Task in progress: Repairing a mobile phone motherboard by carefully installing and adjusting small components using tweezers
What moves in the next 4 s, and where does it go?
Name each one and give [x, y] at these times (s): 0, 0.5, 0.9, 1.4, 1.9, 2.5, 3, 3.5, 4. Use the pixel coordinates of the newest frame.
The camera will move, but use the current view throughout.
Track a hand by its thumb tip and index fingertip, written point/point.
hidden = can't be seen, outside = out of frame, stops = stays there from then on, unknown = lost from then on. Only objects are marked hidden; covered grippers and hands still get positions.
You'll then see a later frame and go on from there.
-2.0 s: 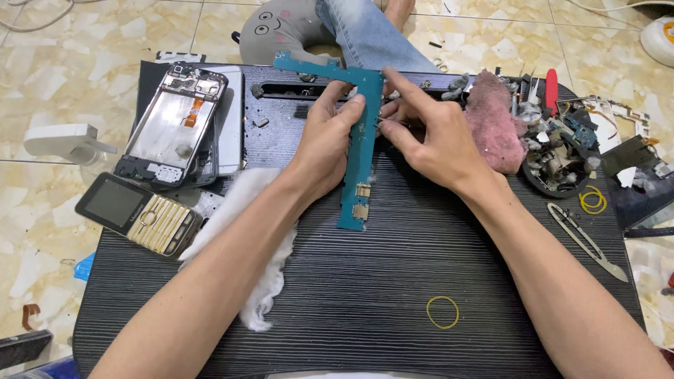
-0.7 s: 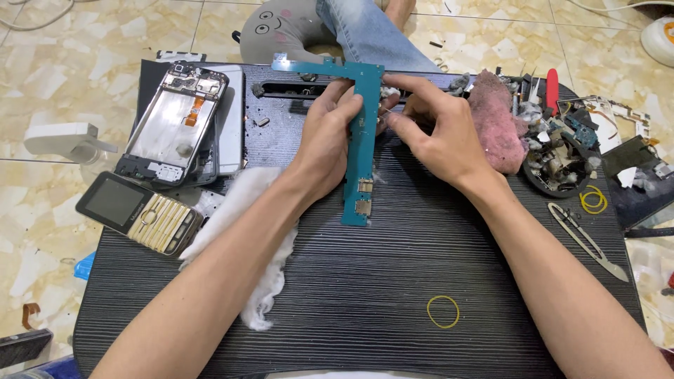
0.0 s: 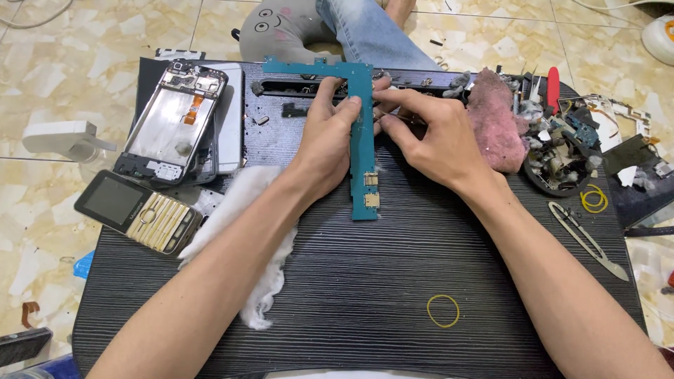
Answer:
teal L-shaped circuit board: [363, 118] [362, 120] [362, 120] [362, 119] [362, 119] [354, 105] [341, 91] [342, 93] [319, 78]
metal tweezers: [385, 114] [384, 115] [384, 115] [384, 114] [384, 113] [394, 101] [385, 126] [384, 118] [385, 125]
small metal card-slot cover: [372, 200] [373, 200] [373, 202] [373, 200] [375, 199] [382, 184] [384, 159] [383, 162] hidden
left hand: [360, 99]/[352, 72] [358, 101]/[350, 74] [361, 100]/[346, 71] [358, 102]/[347, 74] [358, 98]/[348, 72] [342, 81]/[355, 70] [335, 79]/[324, 54] [339, 82]/[342, 64] [332, 78]/[290, 53]
right hand: [382, 116]/[368, 95] [383, 116]/[367, 96] [380, 117]/[369, 99] [379, 117]/[367, 101] [378, 117]/[365, 98] [389, 107]/[382, 84] [389, 132]/[372, 107] [384, 123]/[371, 113] [388, 130]/[370, 112]

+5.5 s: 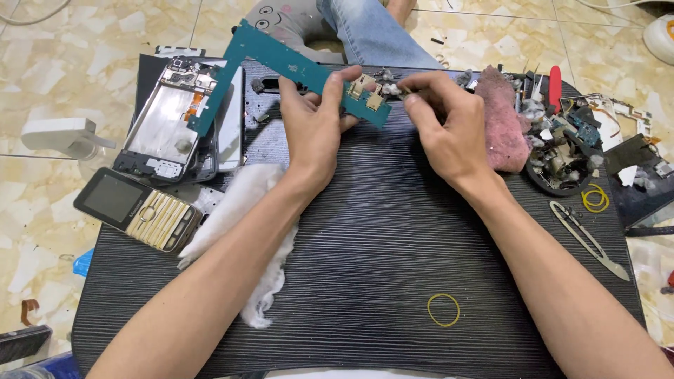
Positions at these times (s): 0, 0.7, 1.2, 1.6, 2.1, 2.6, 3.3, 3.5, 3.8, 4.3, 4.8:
teal L-shaped circuit board: [293, 66] [292, 70] [300, 59] [298, 60] [282, 77] [286, 77] [279, 91] [281, 95] [280, 97] [283, 90] [280, 97]
metal tweezers: [404, 95] [398, 98] [398, 99] [392, 115] [391, 109] [395, 105] [387, 107] [387, 107] [385, 108] [385, 113] [385, 117]
left hand: [337, 71]/[321, 61] [336, 74]/[319, 74] [344, 75]/[329, 87] [339, 75]/[325, 82] [344, 80]/[320, 75] [347, 87]/[340, 72] [344, 94]/[334, 86] [345, 97]/[334, 93] [343, 102]/[334, 103] [345, 102]/[335, 112] [345, 101]/[326, 108]
right hand: [411, 97]/[400, 90] [402, 96]/[395, 98] [400, 103]/[401, 101] [391, 122]/[385, 109] [392, 113]/[382, 96] [396, 107]/[383, 89] [389, 110]/[374, 91] [389, 111]/[375, 92] [389, 111]/[376, 92] [388, 118]/[380, 104] [387, 126]/[373, 107]

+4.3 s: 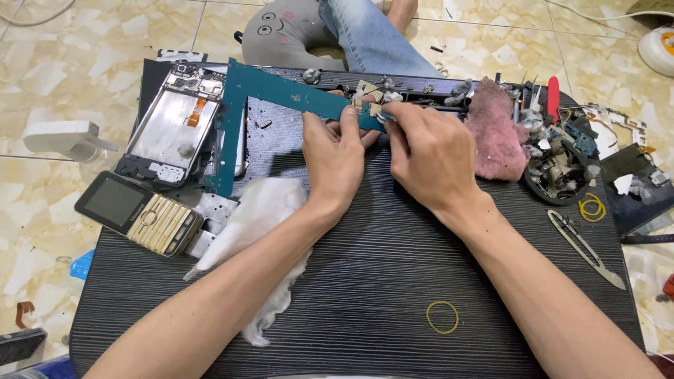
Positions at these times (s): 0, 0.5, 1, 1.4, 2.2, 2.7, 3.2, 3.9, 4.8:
teal L-shaped circuit board: [286, 94] [283, 100] [281, 103] [279, 106] [289, 87] [304, 78] [292, 81] [280, 89] [287, 84]
metal tweezers: [386, 118] [386, 122] [384, 113] [386, 117] [388, 123] [397, 129] [399, 121] [399, 114] [405, 119]
small metal card-slot cover: [375, 108] [375, 105] [370, 103] [368, 104] [377, 113] [384, 122] [379, 112] [372, 101] [377, 107]
left hand: [347, 107]/[337, 116] [348, 106]/[328, 112] [341, 106]/[328, 112] [341, 109]/[321, 113] [349, 106]/[321, 104] [363, 106]/[349, 103] [345, 100]/[332, 104] [341, 98]/[329, 93] [344, 102]/[336, 107]
right hand: [389, 122]/[382, 109] [389, 130]/[375, 112] [395, 141]/[370, 110] [391, 141]/[368, 109] [395, 132]/[387, 121] [405, 141]/[397, 130] [398, 123]/[390, 120] [401, 119]/[390, 108] [400, 118]/[393, 104]

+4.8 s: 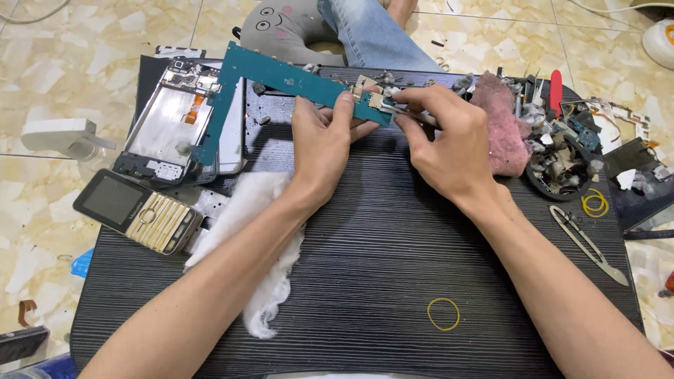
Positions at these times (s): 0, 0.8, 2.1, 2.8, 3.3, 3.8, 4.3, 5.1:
teal L-shaped circuit board: [284, 78] [280, 84] [295, 62] [315, 54] [301, 61] [296, 70] [289, 67] [301, 66]
metal tweezers: [404, 113] hidden [394, 115] [396, 125] [399, 111] [420, 111] [420, 83] [405, 104]
small metal card-slot cover: [376, 101] [369, 102] [378, 110] [383, 119] [383, 105] [401, 92] hidden hidden
left hand: [343, 96]/[334, 101] [339, 99]/[324, 101] [350, 101]/[327, 90] [361, 108]/[351, 95] [355, 98]/[346, 94] [349, 95]/[321, 93] [352, 89]/[331, 101] [358, 94]/[348, 83]
right hand: [399, 112]/[392, 97] [402, 131]/[373, 103] [394, 127]/[376, 102] [402, 134]/[388, 125] [402, 124]/[388, 103] [417, 110]/[403, 94] [421, 89]/[423, 84] [413, 101]/[405, 99]

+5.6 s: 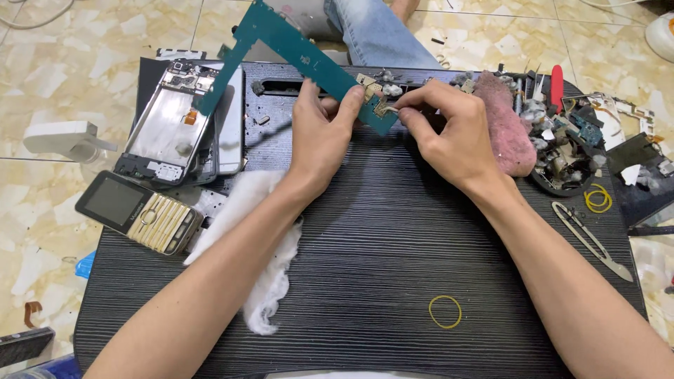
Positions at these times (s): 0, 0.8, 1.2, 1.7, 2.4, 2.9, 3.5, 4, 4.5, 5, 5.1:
teal L-shaped circuit board: [300, 54] [334, 43] [335, 40] [340, 38] [340, 34] [337, 36] [328, 39] [334, 36] [355, 32] stops
metal tweezers: [395, 108] [387, 122] [387, 121] [389, 122] [387, 121] [383, 120] [376, 121] [383, 117] stops
left hand: [353, 91]/[340, 81] [371, 85]/[374, 85] [368, 81]/[374, 80] [370, 85]/[376, 80] [364, 79]/[375, 79] [357, 74]/[369, 77] [349, 86]/[347, 85] [366, 83]/[366, 84] [365, 88]/[376, 97] [364, 90]/[369, 94] [365, 89]/[367, 94]
right hand: [401, 109]/[393, 107] [389, 123]/[381, 123] [394, 123]/[384, 120] [395, 126]/[387, 124] [395, 124]/[385, 121] [390, 122]/[380, 118] [383, 120]/[375, 118] [391, 118]/[383, 115] [393, 114]/[387, 112] stops

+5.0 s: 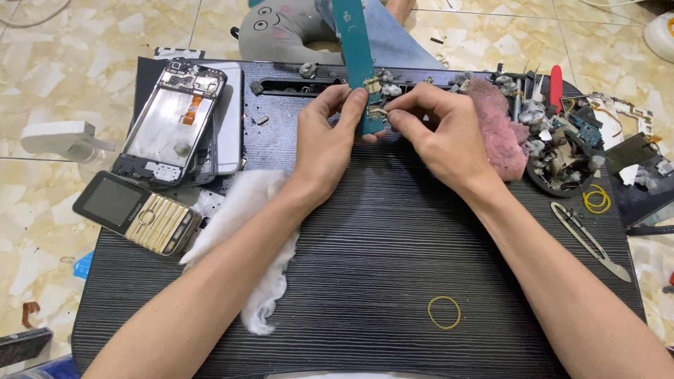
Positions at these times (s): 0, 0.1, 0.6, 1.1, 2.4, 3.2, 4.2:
teal L-shaped circuit board: [353, 34] [353, 34] [358, 34] [312, 31] [366, 35] [376, 33] [357, 41]
metal tweezers: [384, 113] [384, 112] [381, 108] [389, 99] [391, 100] [394, 101] [387, 105]
left hand: [363, 89]/[368, 93] [364, 88]/[366, 94] [363, 85]/[375, 92] [348, 86]/[353, 97] [374, 99]/[383, 84] [374, 100]/[384, 86] [381, 115]/[373, 96]
right hand: [389, 112]/[383, 108] [391, 110]/[384, 108] [387, 109]/[382, 106] [397, 99]/[391, 94] [397, 104]/[387, 96] [402, 104]/[393, 98] [394, 105]/[391, 109]

